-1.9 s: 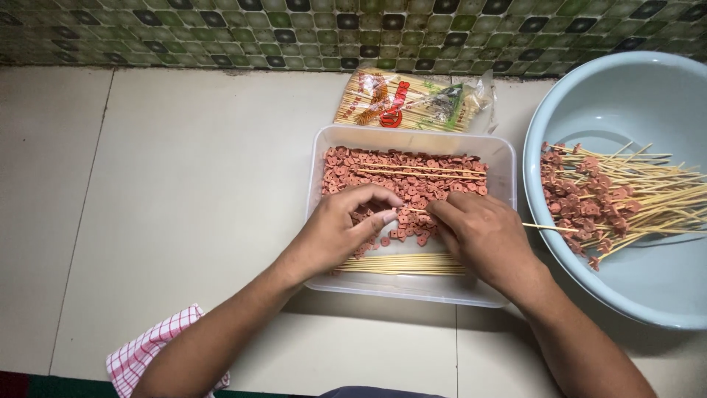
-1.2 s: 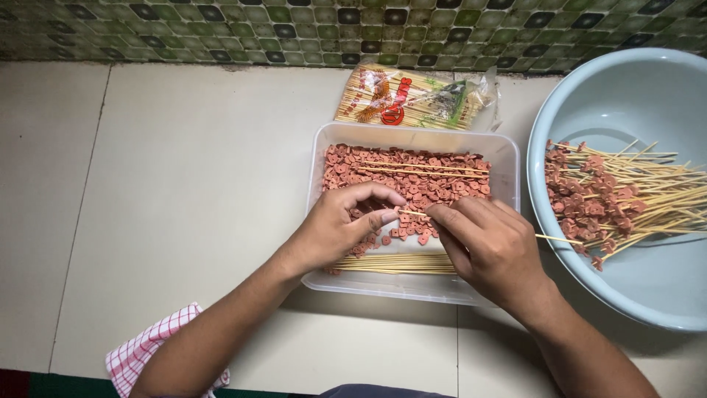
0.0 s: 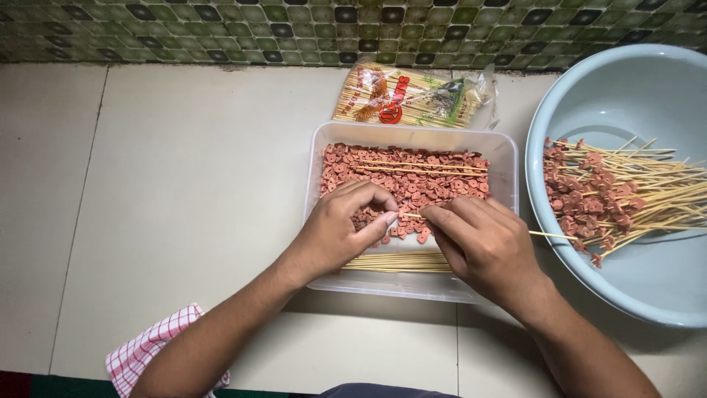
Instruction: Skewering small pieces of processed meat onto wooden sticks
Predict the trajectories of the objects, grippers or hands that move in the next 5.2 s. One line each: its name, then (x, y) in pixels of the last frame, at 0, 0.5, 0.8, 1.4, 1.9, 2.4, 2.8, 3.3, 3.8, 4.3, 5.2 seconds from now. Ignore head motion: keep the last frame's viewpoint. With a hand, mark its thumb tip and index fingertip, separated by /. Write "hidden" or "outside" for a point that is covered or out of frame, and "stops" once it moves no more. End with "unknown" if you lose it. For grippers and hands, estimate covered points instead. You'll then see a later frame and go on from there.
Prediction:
wooden skewer: (486, 226) (434, 183) (426, 177) (418, 176) stops
small pink meat slice: (398, 214) (352, 167) (352, 168) hidden hidden hidden hidden hidden hidden hidden hidden
left hand: (393, 217)/(394, 209) (343, 168)/(348, 162) (344, 171)/(347, 168) (340, 179)/(344, 174) (341, 182)/(343, 174) (343, 179)/(348, 171) (397, 243)/(402, 231) (390, 252)/(389, 242) (382, 256)/(383, 245) (374, 268)/(375, 250) (377, 253)/(377, 244)
right hand: (434, 222)/(424, 218) (473, 197)/(461, 196) (455, 199)/(447, 188) (445, 210)/(437, 187) (443, 215)/(435, 185) (438, 216)/(435, 185) (430, 239)/(420, 216) (421, 248)/(422, 242) (419, 255)/(420, 246) (424, 264)/(423, 250) (428, 257)/(422, 252)

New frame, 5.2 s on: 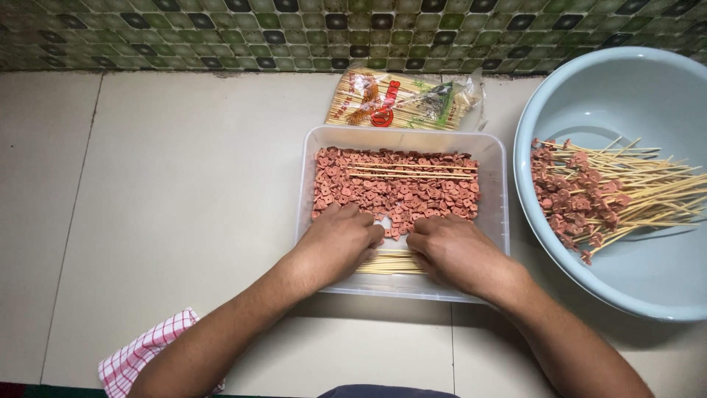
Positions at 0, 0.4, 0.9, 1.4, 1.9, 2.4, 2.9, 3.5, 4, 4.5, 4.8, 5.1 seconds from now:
wooden skewer: hidden (441, 232) (465, 231) (477, 232) (476, 234) (476, 234) (480, 226) stops
left hand: (372, 254)/(372, 245) (367, 232)/(368, 219) (374, 228)/(373, 219) (366, 244)/(372, 230) (366, 248)/(369, 231) (366, 245)/(372, 233) (388, 212)/(393, 196) (392, 216)/(390, 198) (392, 219)/(393, 201) (393, 224)/(392, 206) (396, 223)/(393, 197) (388, 218)/(386, 206)
right hand: (422, 256)/(417, 252) (428, 236)/(427, 233) (427, 233)/(419, 225) (432, 233)/(426, 229) (432, 235)/(424, 230) (431, 232)/(420, 228) (443, 222)/(427, 213) stops

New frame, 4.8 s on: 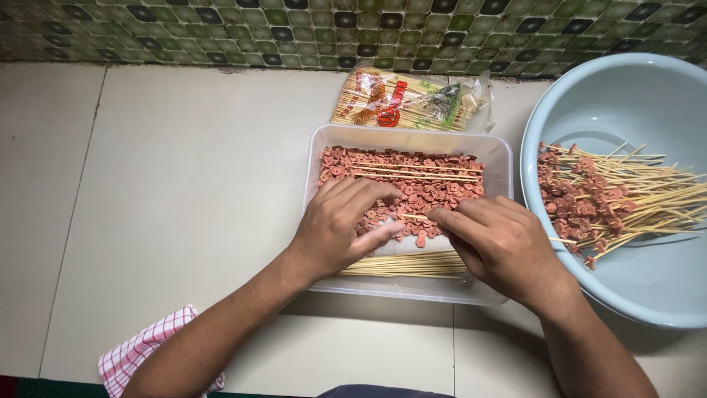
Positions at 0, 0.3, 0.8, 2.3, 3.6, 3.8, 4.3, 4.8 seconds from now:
wooden skewer: (484, 228) (487, 228) (483, 227) (417, 182) stops
left hand: (401, 225)/(400, 198) (394, 219)/(392, 207) (392, 220)/(391, 213) (341, 187)/(343, 184) (385, 255)/(385, 243) (381, 258)/(381, 244) (375, 267)/(376, 250) (373, 264)/(370, 255)
right hand: (444, 226)/(433, 219) (444, 225)/(432, 218) (445, 225)/(429, 217) (440, 214)/(430, 189) (416, 247)/(419, 246) (416, 253)/(418, 247) (418, 259)/(417, 250) (423, 260)/(421, 257)

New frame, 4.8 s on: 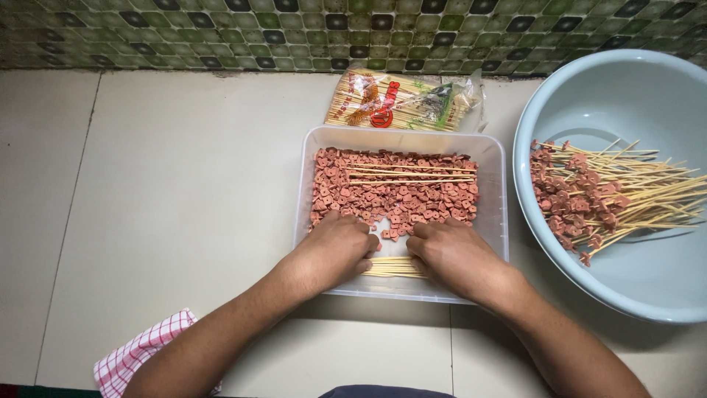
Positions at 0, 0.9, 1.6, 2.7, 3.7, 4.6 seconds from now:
wooden skewer: hidden (399, 254) (434, 239) (465, 235) (466, 236) (476, 236)
left hand: (369, 264)/(366, 255) (362, 256)/(369, 236) (373, 234)/(372, 222) (346, 238)/(352, 222) (332, 252)/(346, 223) (387, 221)/(389, 204)
right hand: (418, 259)/(417, 256) (419, 268)/(419, 248) (412, 241)/(414, 239) (431, 237)/(426, 229) (433, 236)/(423, 226) (441, 230)/(432, 224)

